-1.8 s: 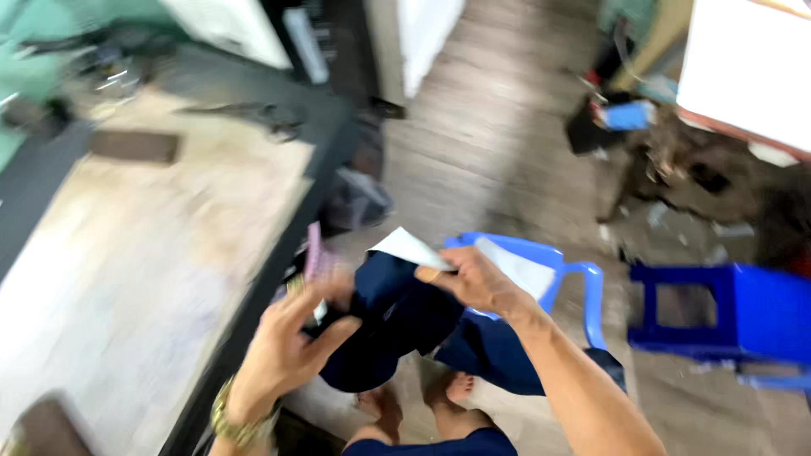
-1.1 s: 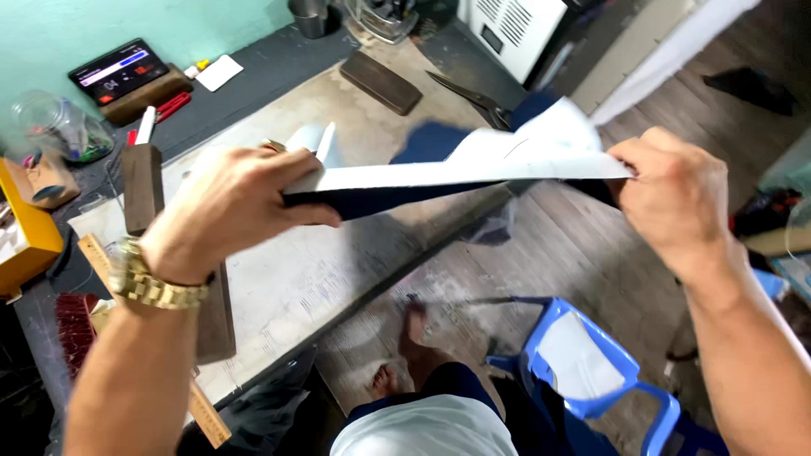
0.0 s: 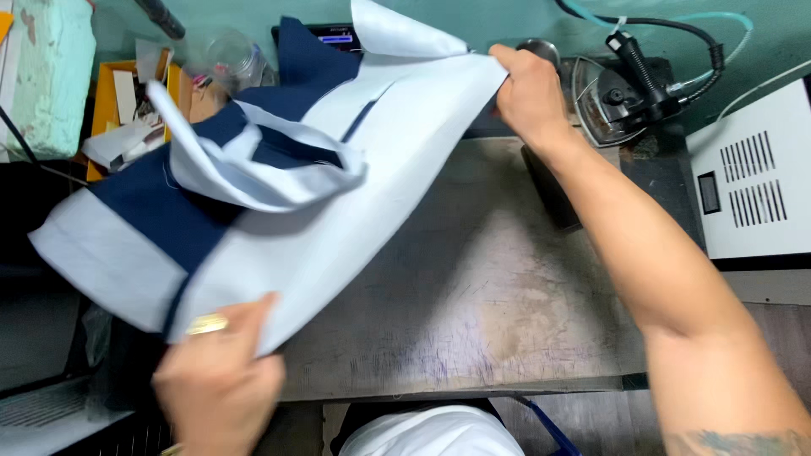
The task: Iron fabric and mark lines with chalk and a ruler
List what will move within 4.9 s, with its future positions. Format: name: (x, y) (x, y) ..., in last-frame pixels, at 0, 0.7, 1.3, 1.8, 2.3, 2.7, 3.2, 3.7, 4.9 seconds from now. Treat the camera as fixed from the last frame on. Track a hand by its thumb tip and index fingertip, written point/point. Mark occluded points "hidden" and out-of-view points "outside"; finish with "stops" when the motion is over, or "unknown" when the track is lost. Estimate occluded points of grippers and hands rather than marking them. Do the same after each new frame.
navy and white garment panel: (285, 184) (418, 201) (436, 228) (439, 228) (436, 224) (436, 224) (442, 216) (432, 219) (432, 219)
left hand: (265, 350)/(278, 287) (329, 265)/(326, 251) (349, 303)/(339, 299) (406, 310)/(388, 297) (364, 312)/(352, 295) (355, 276)/(352, 261) (392, 191)/(403, 178) (352, 262)/(349, 240) (447, 215)/(450, 205)
right hand: (510, 79)/(513, 81) (474, 297)/(496, 282) (535, 265)/(552, 252) (510, 268)/(530, 246) (529, 298)/(560, 284) (549, 241)/(570, 224) (541, 212)/(540, 195) (541, 286)/(558, 272) (497, 216)/(500, 194)

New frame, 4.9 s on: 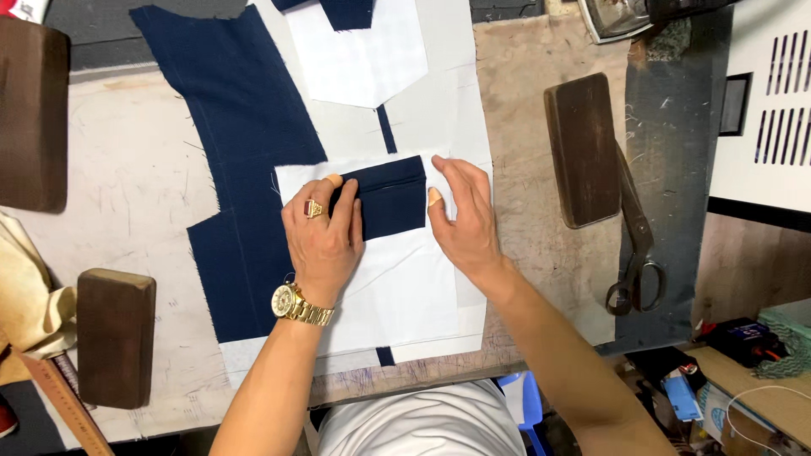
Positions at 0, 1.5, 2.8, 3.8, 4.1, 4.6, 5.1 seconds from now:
steam iron with teal hose: (634, 16) (634, 16) (634, 16) (634, 16) outside (544, 175) (467, 227)
left hand: (353, 198)/(355, 182) (389, 179)/(390, 176) (386, 182)/(387, 180) (382, 186)/(386, 181) stops
right hand: (433, 190)/(435, 163) (428, 176)/(412, 170) (459, 148)/(460, 135) outside outside (552, 131)/(567, 151) (482, 293)/(470, 254)

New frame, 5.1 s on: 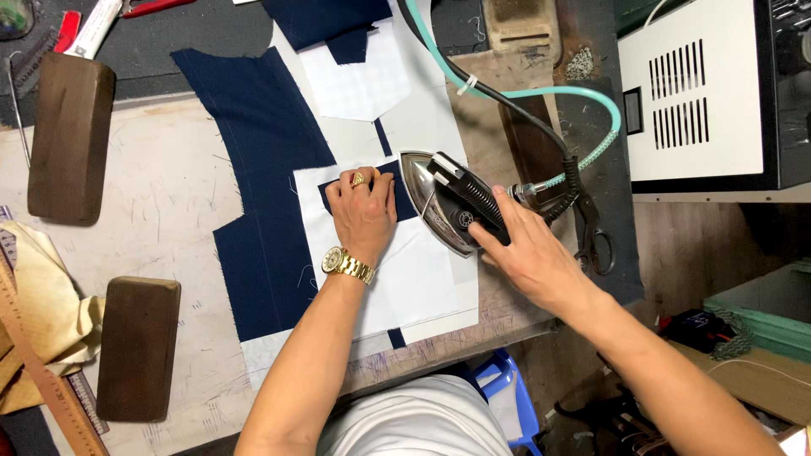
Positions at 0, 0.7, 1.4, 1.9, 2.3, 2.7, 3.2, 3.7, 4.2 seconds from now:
steam iron with teal hose: (459, 205) (447, 183) (417, 171) (389, 180) (353, 190) (354, 190) (337, 200) (384, 181) (417, 172)
short dark wooden block: (138, 350) (138, 350) (138, 350) (138, 350) (158, 315) (158, 245) stops
left hand: (389, 177)/(390, 176) (368, 185)/(367, 178) (347, 191)/(349, 178) (188, 285)/(187, 277) (196, 309)/(150, 293) (195, 246)/(152, 228) (195, 246)/(151, 225) (174, 248)/(152, 227) (170, 248)/(152, 228)
right hand: (482, 247)/(470, 211) (433, 193)/(462, 181) (419, 199)/(435, 176) (379, 209)/(409, 181) (335, 218)/(377, 195) (338, 208)/(379, 193) (313, 221)/(358, 207) (371, 201)/(411, 188) (419, 202)/(455, 182)

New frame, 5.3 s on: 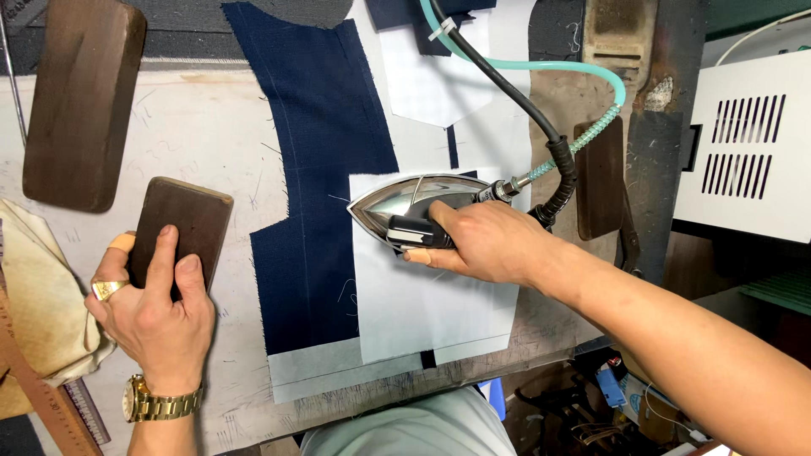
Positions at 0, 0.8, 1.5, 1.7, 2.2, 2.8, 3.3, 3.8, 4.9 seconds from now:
steam iron with teal hose: (421, 215) (375, 223) (497, 198) (476, 199) (438, 208) (396, 210) (383, 214) (461, 205) (448, 208)
short dark wooden block: (179, 241) (169, 235) stops
left hand: (188, 252)/(173, 230) (171, 249)/(159, 224) (162, 253)/(153, 228) stops
right hand: (412, 260)/(453, 234) (365, 264)/(413, 240) (503, 232)/(536, 213) (482, 242)/(517, 218) (440, 257)/(481, 229) (384, 251)/(427, 229) (367, 256)/(415, 228) (459, 235)/(497, 213) (446, 253)/(485, 224)

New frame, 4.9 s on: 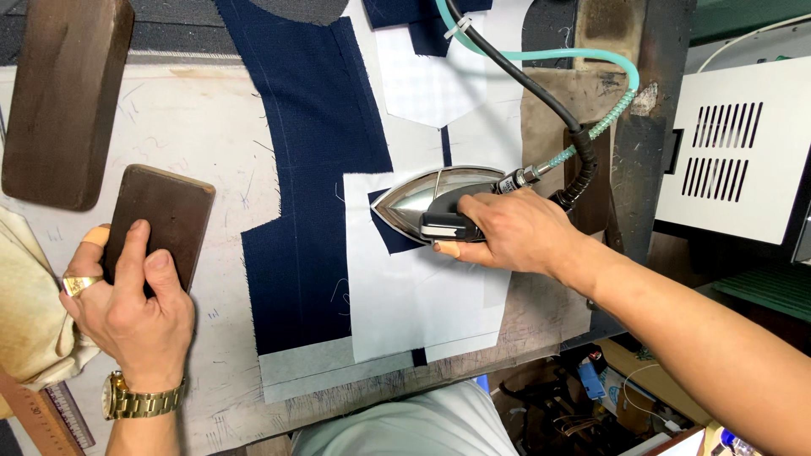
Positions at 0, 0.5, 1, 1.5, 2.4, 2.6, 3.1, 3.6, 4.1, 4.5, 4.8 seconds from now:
steam iron with teal hose: (444, 206) (408, 215) (370, 225) (456, 209) (438, 210) (419, 214) (363, 225) (443, 211) (473, 203) (443, 207) (430, 212)
right hand: (442, 250)/(479, 222) (399, 261)/(440, 232) (350, 272)/(401, 244) (449, 243)/(481, 217) (431, 258)/(468, 223) (411, 264)/(451, 228) (338, 276)/(388, 242) (434, 242)/(473, 221) (474, 233)/(515, 216) (439, 250)/(482, 225) (423, 256)/(465, 227)

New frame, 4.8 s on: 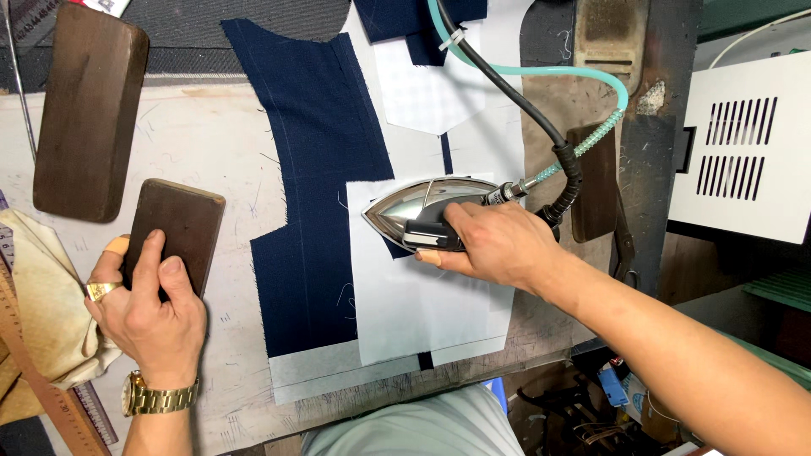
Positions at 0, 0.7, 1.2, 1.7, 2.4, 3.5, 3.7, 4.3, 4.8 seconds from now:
steam iron with teal hose: (431, 217) (372, 229) (418, 217) (495, 201) (453, 209) (370, 229) (350, 235) (469, 207) (431, 216)
right hand: (424, 259)/(466, 230) (346, 275)/(398, 247) (401, 252)/(449, 236) (490, 225)/(530, 217) (450, 249)/(492, 225) (348, 280)/(400, 246) (322, 285)/(377, 252) (463, 233)/(502, 214) (420, 263)/(467, 231)

